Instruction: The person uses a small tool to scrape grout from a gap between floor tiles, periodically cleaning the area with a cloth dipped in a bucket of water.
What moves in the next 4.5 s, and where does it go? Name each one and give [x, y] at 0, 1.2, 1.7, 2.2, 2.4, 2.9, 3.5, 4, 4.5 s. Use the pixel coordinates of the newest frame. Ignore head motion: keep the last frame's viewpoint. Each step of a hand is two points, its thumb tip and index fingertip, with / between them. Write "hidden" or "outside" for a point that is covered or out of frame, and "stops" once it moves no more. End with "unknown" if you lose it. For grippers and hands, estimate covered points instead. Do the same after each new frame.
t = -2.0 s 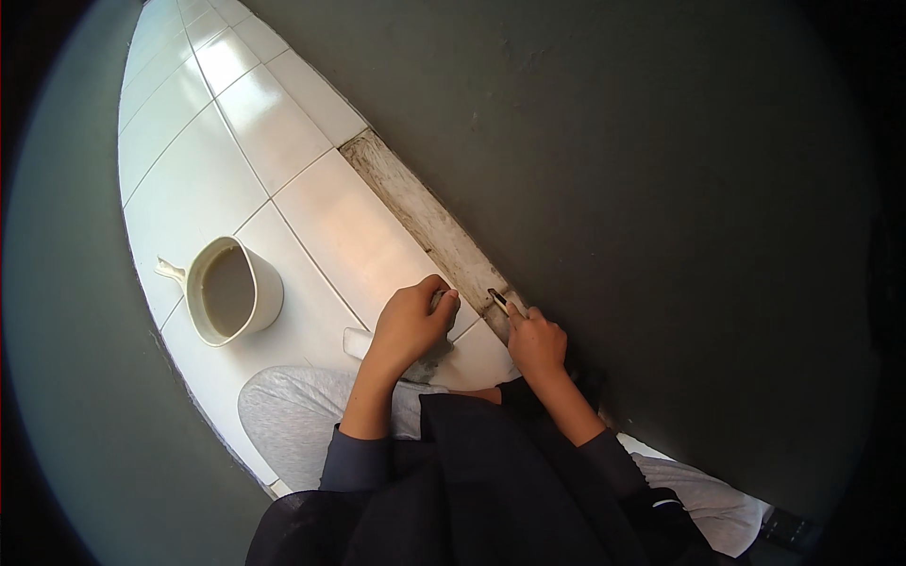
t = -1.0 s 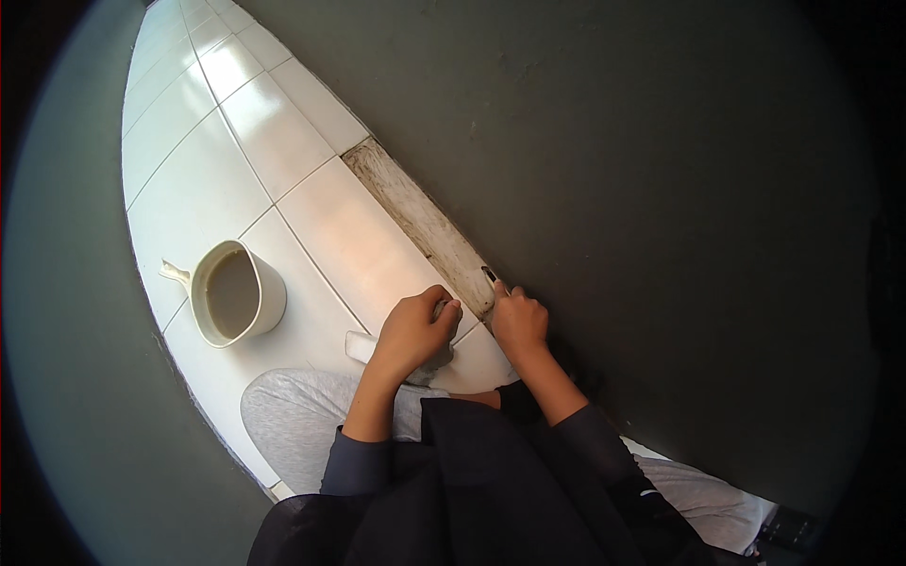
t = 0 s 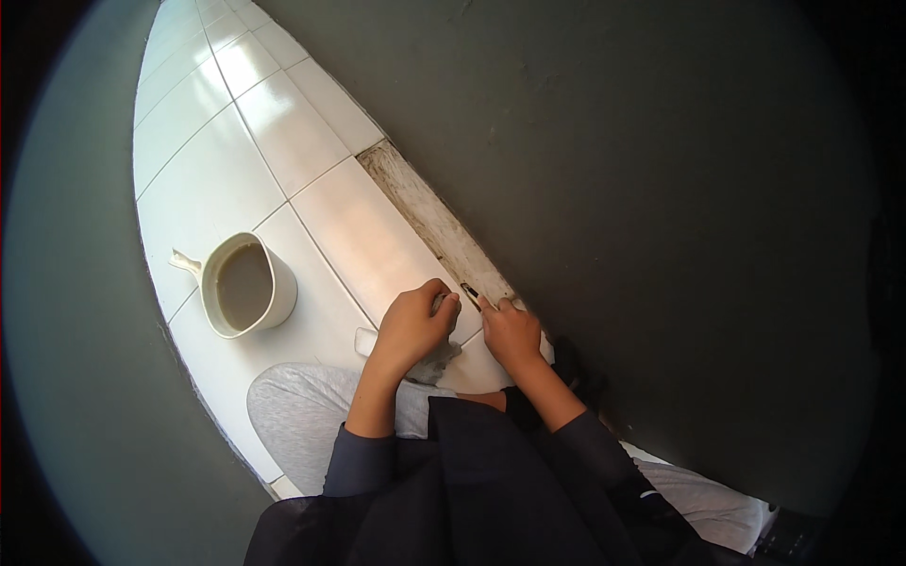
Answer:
yellow utility knife: [478, 301] [447, 249] [387, 256] [242, 285] [250, 296] [240, 300] [239, 304] [228, 298] [255, 292]
gray-green cloth: [439, 301] hidden [299, 269] [174, 314] [179, 309] [180, 306] [184, 307] [179, 313] [175, 321]
left hand: [456, 297]/[448, 300] [401, 281]/[389, 289] [277, 238]/[286, 238] [148, 333]/[145, 320] [155, 324]/[151, 312] [157, 319]/[154, 306] [158, 321]/[157, 306] [153, 327]/[153, 313] [151, 340]/[152, 325]
right hand: [492, 319]/[484, 300] [459, 261]/[456, 251] [409, 273]/[407, 238] [270, 290]/[267, 287] [275, 283]/[274, 278] [277, 301]/[268, 291] [290, 298]/[271, 295] [276, 299]/[266, 291] [300, 272]/[309, 268]

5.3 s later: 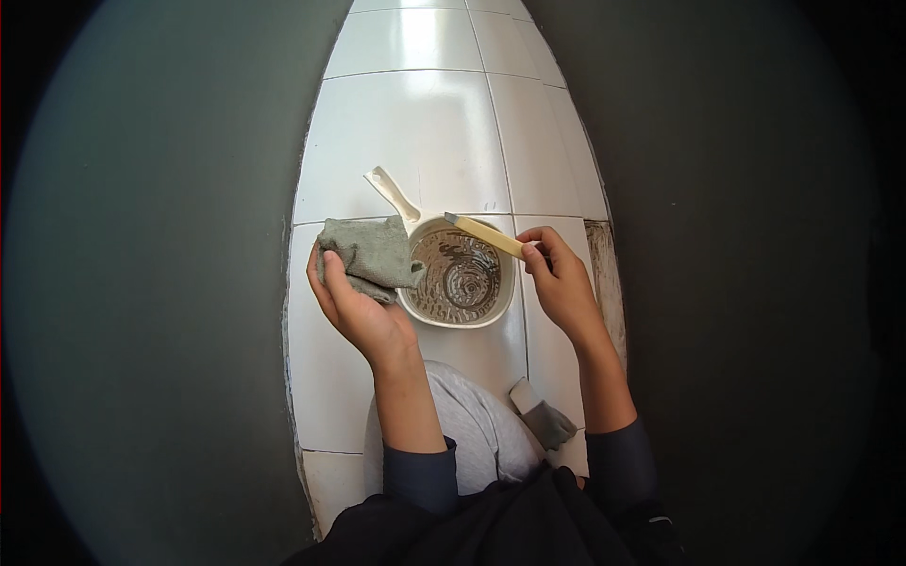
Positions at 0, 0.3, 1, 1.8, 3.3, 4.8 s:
yellow utility knife: [488, 235] [424, 205] stops
gray-green cloth: [369, 255] [377, 254] [394, 251] [430, 264] [392, 257] [568, 289]
white brush wrapped in gray rag: [541, 413] [541, 413] [538, 415] [554, 293] [467, 279] [616, 374]
right hand: [525, 245]/[522, 246] [446, 227]/[453, 213] [534, 440]/[552, 410] [557, 316]/[566, 269] [479, 303]/[472, 269] [604, 382]/[617, 364]

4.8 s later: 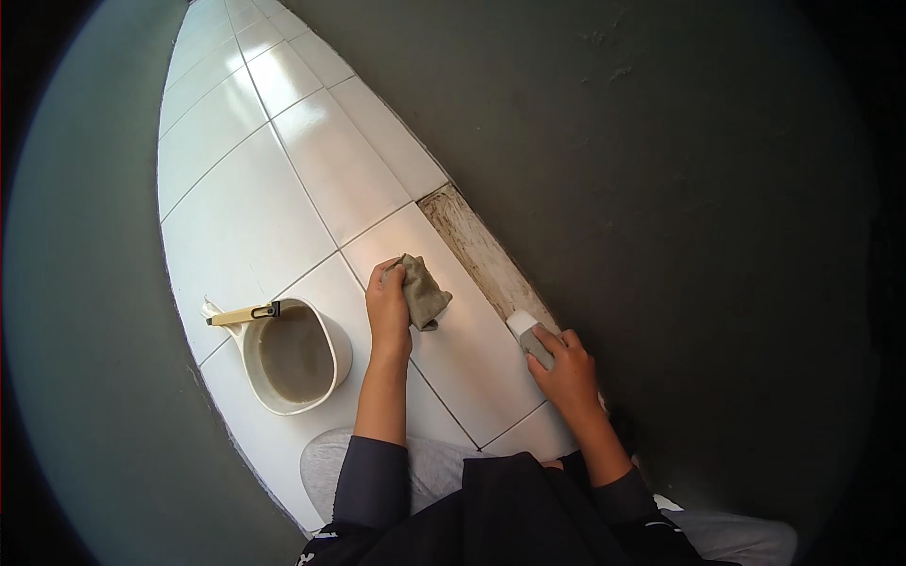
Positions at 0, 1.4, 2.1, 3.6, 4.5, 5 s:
gray-green cloth: [423, 291] [437, 290] [447, 296] [440, 294] [434, 294] [458, 299]
white brush wrapped in gray rag: [537, 340] [551, 322] [489, 257] [450, 221] [475, 258] [455, 209]
left hand: [398, 264]/[403, 259] [416, 262]/[424, 256] [428, 263]/[436, 258] [419, 263]/[426, 257] [409, 264]/[419, 257] [436, 266]/[445, 260]
right hand: [528, 354]/[533, 327] [576, 318]/[548, 303] [488, 269]/[489, 250] [452, 235]/[451, 219] [477, 274]/[474, 257] [459, 225]/[461, 211]

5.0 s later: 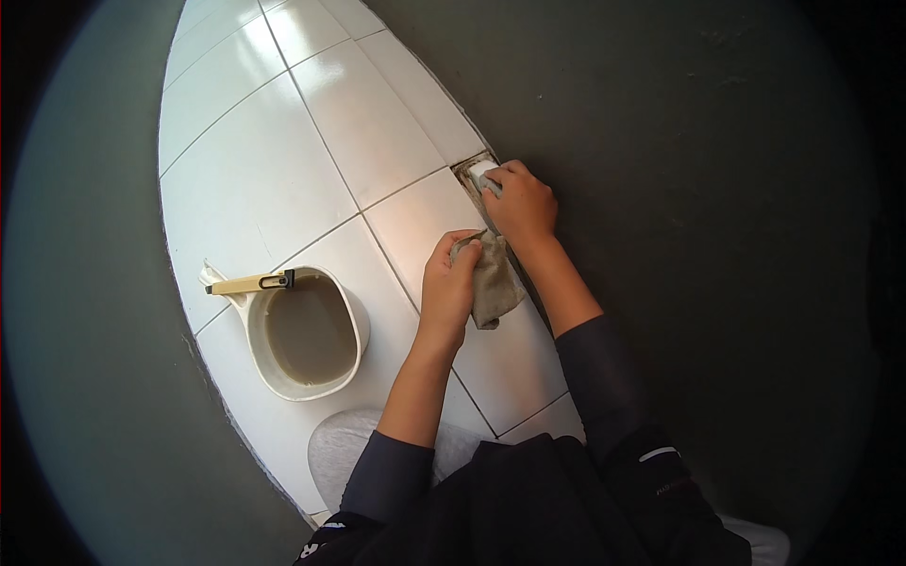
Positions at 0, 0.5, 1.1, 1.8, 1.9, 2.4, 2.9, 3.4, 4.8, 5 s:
gray-green cloth: [493, 280] [495, 287] [461, 250] [438, 250] [447, 250] [456, 248] [448, 249] [441, 250] [449, 247] [452, 243]
white brush wrapped in gray rag: [488, 181] [573, 323] [554, 301] [539, 255] [565, 299] [499, 182] [561, 298] [520, 230] [519, 247] [477, 173]
left hand: [474, 242]/[480, 236] [484, 250]/[489, 246] [459, 242]/[447, 225] [419, 239]/[417, 224] [427, 239]/[425, 222] [438, 237]/[436, 220] unknown
right hand: [491, 198]/[494, 183] [567, 331]/[572, 311] [549, 309]/[553, 290] [535, 268]/[540, 252] [560, 312]/[568, 292] [500, 190]/[502, 185] [555, 310]/[561, 294] [519, 240]/[522, 227] [519, 263]/[521, 248] [478, 179]/[481, 171]

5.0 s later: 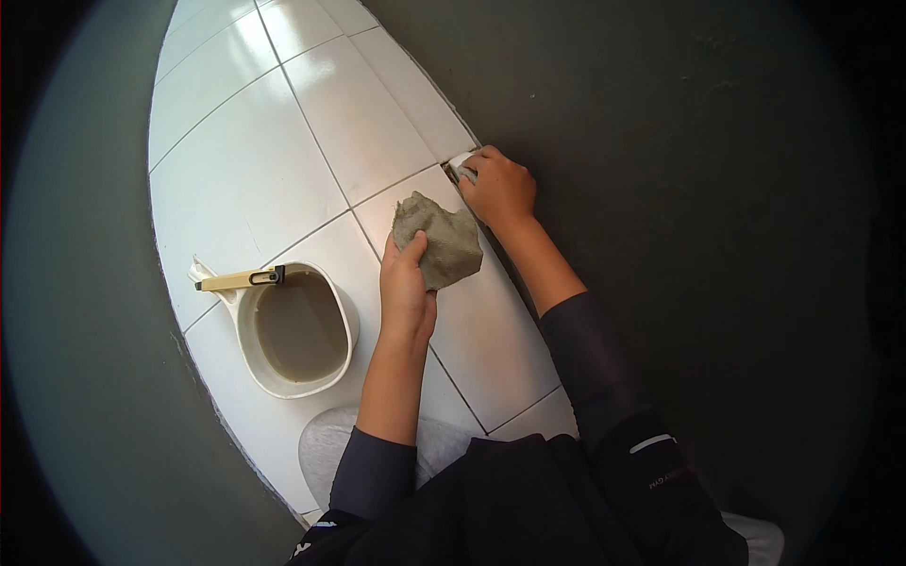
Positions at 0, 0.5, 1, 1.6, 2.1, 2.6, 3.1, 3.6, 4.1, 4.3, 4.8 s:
gray-green cloth: [440, 241] [431, 238] [430, 242] [438, 242] [425, 241] [439, 242] [430, 245] [438, 246] [445, 247] [434, 247] [422, 242]
white brush wrapped in gray rag: [466, 171] [548, 320] [469, 191] [489, 223] [513, 268] [460, 176] [554, 333] [476, 176] [550, 327] [508, 259] [517, 269]
right hand: [467, 177]/[470, 169] [548, 338]/[549, 321] [472, 207]/[472, 192] [489, 237]/[490, 222] [518, 289]/[516, 271] [460, 190]/[460, 177] [548, 349]/[550, 333] [475, 187]/[472, 177] [548, 347]/[549, 330] [508, 275]/[509, 266] [519, 290]/[517, 274]

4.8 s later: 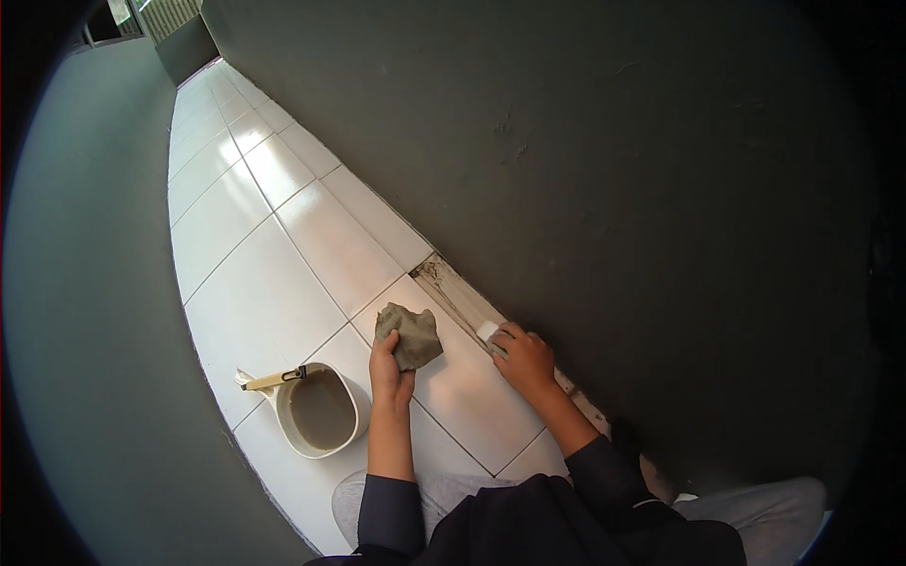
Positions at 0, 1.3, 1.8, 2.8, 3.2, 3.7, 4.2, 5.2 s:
gray-green cloth: [411, 335] [417, 334] [404, 337] [410, 335] [423, 333] [415, 337] [430, 333] [423, 332]
white brush wrapped in gray rag: [494, 340] [480, 324] [466, 313] [514, 349] [498, 333] [530, 360] [477, 303] [479, 304]
left hand: [395, 329]/[397, 316] [399, 329]/[400, 313] [393, 331]/[394, 315] [393, 328]/[395, 315] [406, 328]/[406, 312] [400, 331]/[400, 316] [415, 327]/[414, 310] [405, 325]/[405, 309]
right hand: [499, 356]/[495, 343] [484, 338]/[481, 327] [474, 326]/[471, 314] [516, 364]/[515, 348] [501, 347]/[500, 335] [531, 376]/[533, 362] [478, 309]/[478, 304] [477, 313]/[479, 302]

